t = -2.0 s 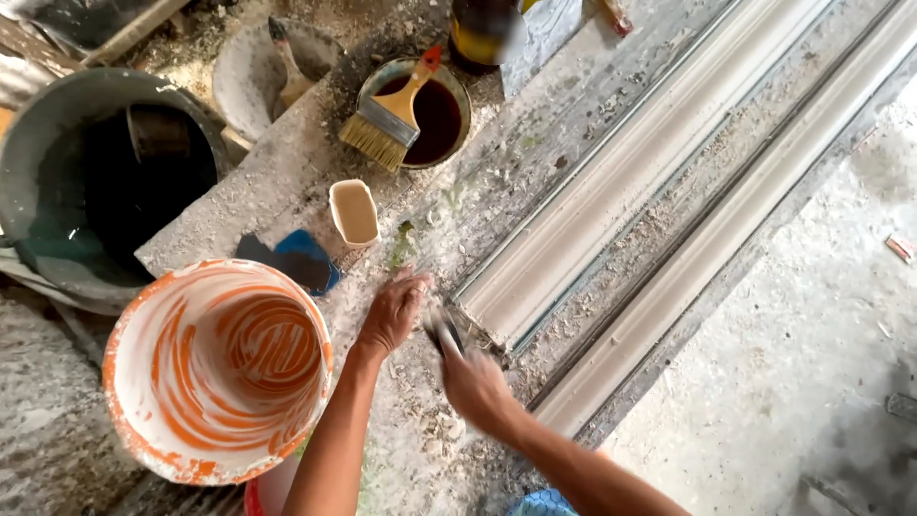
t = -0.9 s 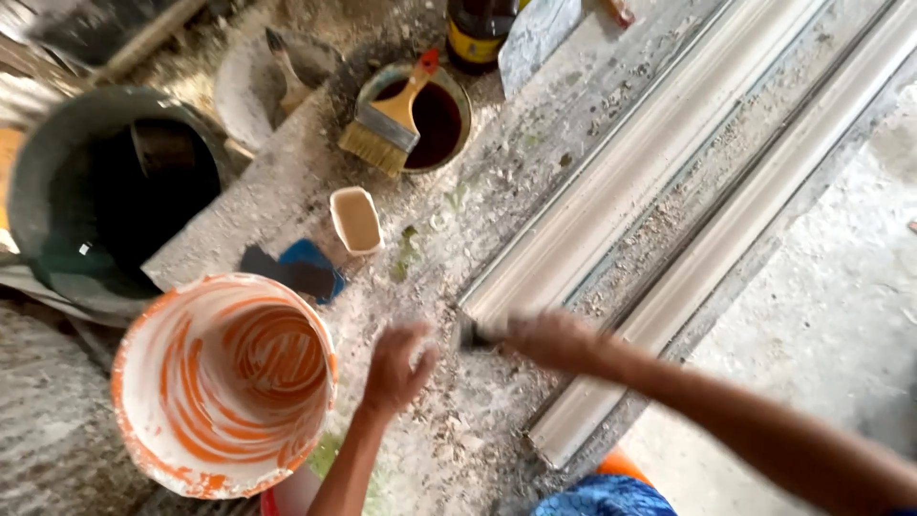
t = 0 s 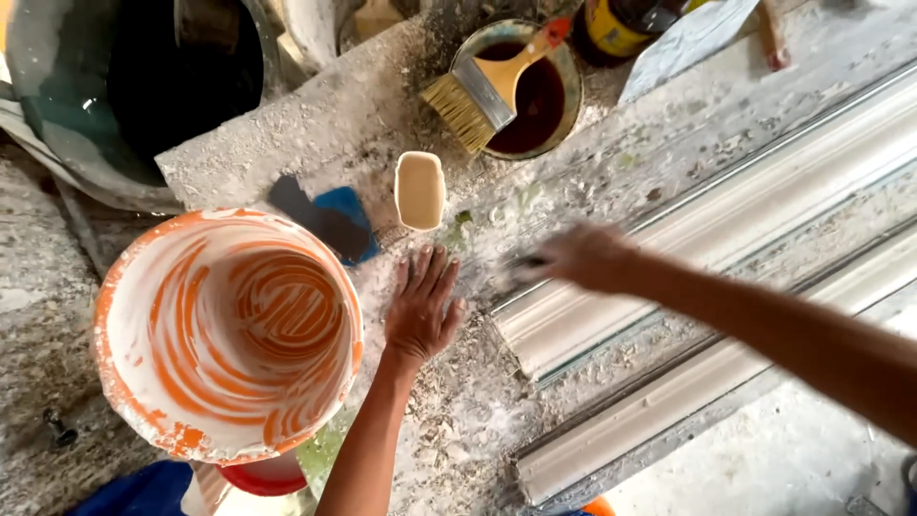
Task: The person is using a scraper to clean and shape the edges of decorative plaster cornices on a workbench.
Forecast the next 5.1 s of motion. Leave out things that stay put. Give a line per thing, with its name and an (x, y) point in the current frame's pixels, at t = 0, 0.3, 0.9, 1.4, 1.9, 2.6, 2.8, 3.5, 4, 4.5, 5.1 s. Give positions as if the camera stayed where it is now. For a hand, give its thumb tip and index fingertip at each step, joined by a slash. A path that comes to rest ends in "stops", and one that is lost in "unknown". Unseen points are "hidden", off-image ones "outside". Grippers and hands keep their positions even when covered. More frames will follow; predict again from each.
dark-bladed metal scraper: (536, 264) (522, 251) (604, 446) (533, 440) (528, 428) (495, 342) (503, 445) (576, 404) (561, 417) (531, 422) (532, 422)
left hand: (457, 299)/(452, 259) (456, 307)/(459, 274) (488, 417)/(500, 386) (498, 375)/(505, 347) (524, 335)/(502, 299) (481, 310)/(485, 280) (483, 308)/(482, 267) (456, 420)/(446, 373) (487, 403)/(486, 369) (504, 391)/(514, 376) (509, 388)/(518, 373)
right hand: (530, 268)/(498, 269) (526, 270)/(491, 281) (608, 478)/(600, 440) (531, 459)/(529, 428) (523, 436)/(517, 406) (480, 367)/(477, 337) (514, 470)/(500, 438) (607, 401)/(562, 398) (568, 438)/(543, 415) (526, 438)/(526, 407) (525, 440)/(522, 410)

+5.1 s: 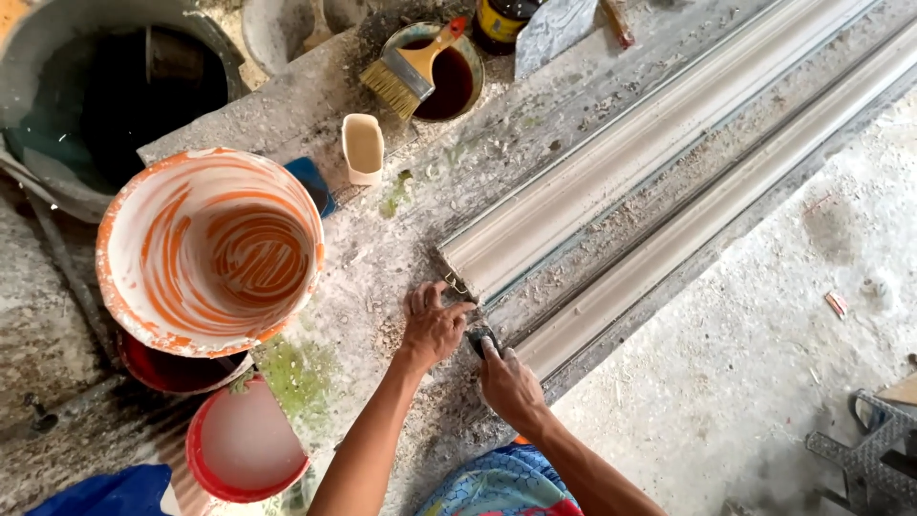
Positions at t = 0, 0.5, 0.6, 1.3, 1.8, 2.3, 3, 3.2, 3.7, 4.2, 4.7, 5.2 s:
dark-bladed metal scraper: (486, 343) (471, 350) (478, 370) (477, 361) (470, 345) (392, 314) (452, 321) (558, 379) (523, 456) (537, 449) (560, 416) (514, 435)
left hand: (462, 316)/(470, 306) (459, 313)/(462, 302) (459, 319)/(459, 297) (435, 419)/(448, 381) (425, 396)/(428, 365) (367, 301)/(357, 272) (416, 356)/(411, 320) (464, 436)/(470, 400) (474, 434)/(467, 408) (479, 415)/(472, 417) (481, 421)/(473, 408) (477, 400)/(470, 403)
right hand: (481, 356)/(477, 336) (477, 360)/(470, 343) (487, 376)/(477, 359) (498, 360)/(462, 364) (488, 350)/(459, 349) (403, 330)/(384, 311) (462, 337)/(449, 321) (563, 400)/(559, 374) (543, 476)/(532, 451) (546, 468)/(535, 447) (564, 424)/(567, 403) (519, 449)/(520, 441)

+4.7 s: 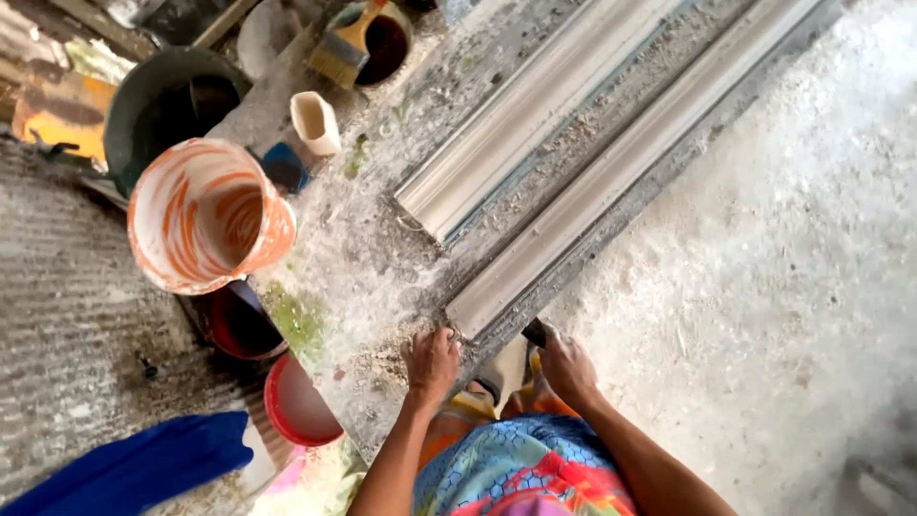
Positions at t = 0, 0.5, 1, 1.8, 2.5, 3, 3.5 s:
dark-bladed metal scraper: (537, 334) (487, 352) (479, 349) (471, 342) (472, 332) (462, 319) (452, 331)
left hand: (455, 343)/(448, 332) (446, 323)/(444, 327) (454, 305)/(454, 306) (471, 309)/(468, 298) (474, 287)/(487, 295) (466, 282)/(482, 283) (461, 285)/(477, 286)
right hand: (541, 340)/(545, 321) (491, 365)/(493, 358) (473, 362)/(482, 364) (463, 356)/(471, 350) (466, 350)/(474, 343) (449, 334)/(455, 337) (448, 348)/(450, 338)

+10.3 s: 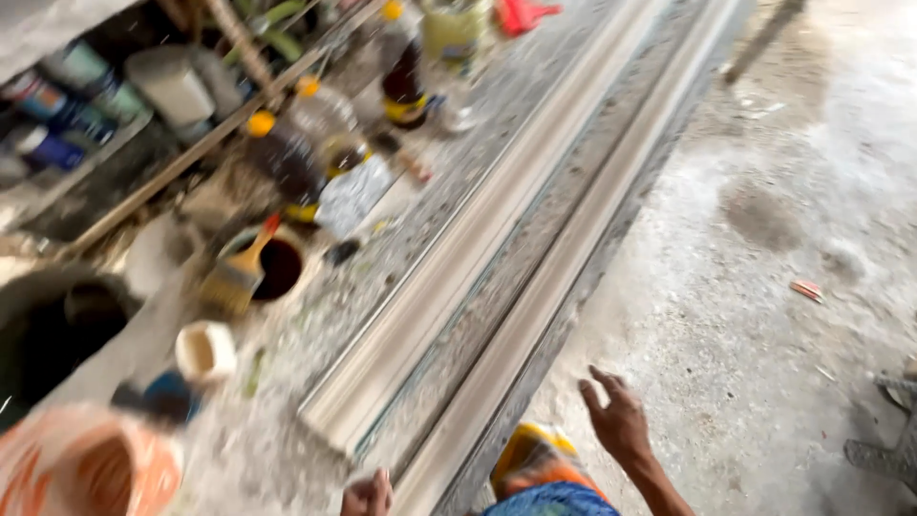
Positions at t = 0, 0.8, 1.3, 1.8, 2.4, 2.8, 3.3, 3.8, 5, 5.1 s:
dark-bladed metal scraper: (355, 244) (355, 244) (355, 244) (355, 244) (412, 330) (384, 420) (375, 414) (340, 469) (354, 439) (375, 408)
left hand: (363, 488)/(361, 502) outside/(381, 504) unknown
right hand: (583, 383)/(592, 367) (538, 420)/(543, 409) (484, 195)/(487, 199) (388, 235)/(388, 232) (433, 337)/(440, 345) (410, 420)/(392, 410) (393, 411)/(383, 405) (360, 468)/(361, 456) (368, 430)/(380, 418) (388, 403)/(404, 391)

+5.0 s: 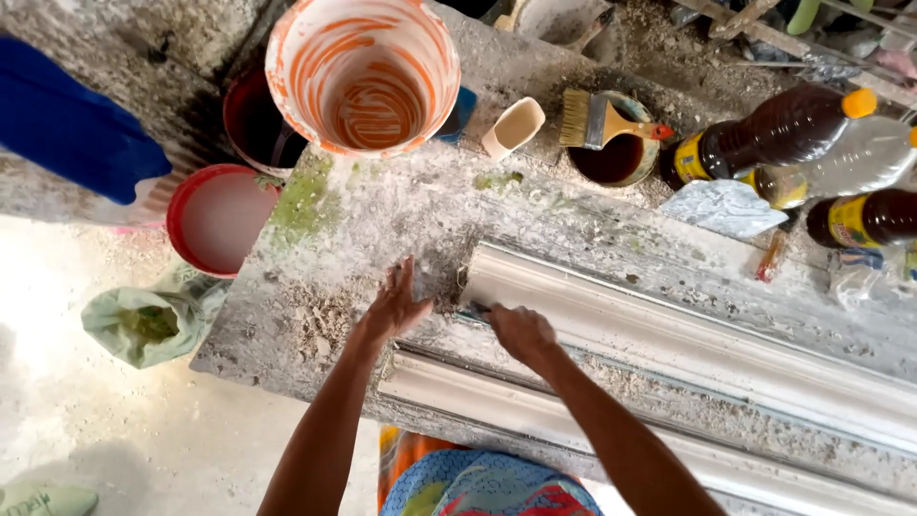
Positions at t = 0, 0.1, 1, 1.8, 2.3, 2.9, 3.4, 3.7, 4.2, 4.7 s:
dark-bladed metal scraper: (484, 311) (519, 322) (533, 333) (515, 337) (555, 385) (552, 405) (486, 359) (500, 317) (544, 328) (578, 340)
left hand: (436, 296)/(405, 249) (435, 298)/(406, 251) (439, 307)/(408, 257) (439, 312)/(419, 259) (438, 307)/(428, 305) (497, 327)/(498, 306) (514, 290)/(520, 256) (520, 286)/(522, 251) (520, 291)/(520, 260) (485, 203)/(523, 223)
right hand: (491, 317)/(498, 319) (521, 328)/(531, 335) (540, 338)/(530, 319) (518, 345)/(498, 323) (549, 390)/(540, 373) (549, 417)/(538, 400) (493, 342)/(495, 333) (490, 308)/(499, 317) (541, 319)/(545, 319) (581, 331)/(557, 320)

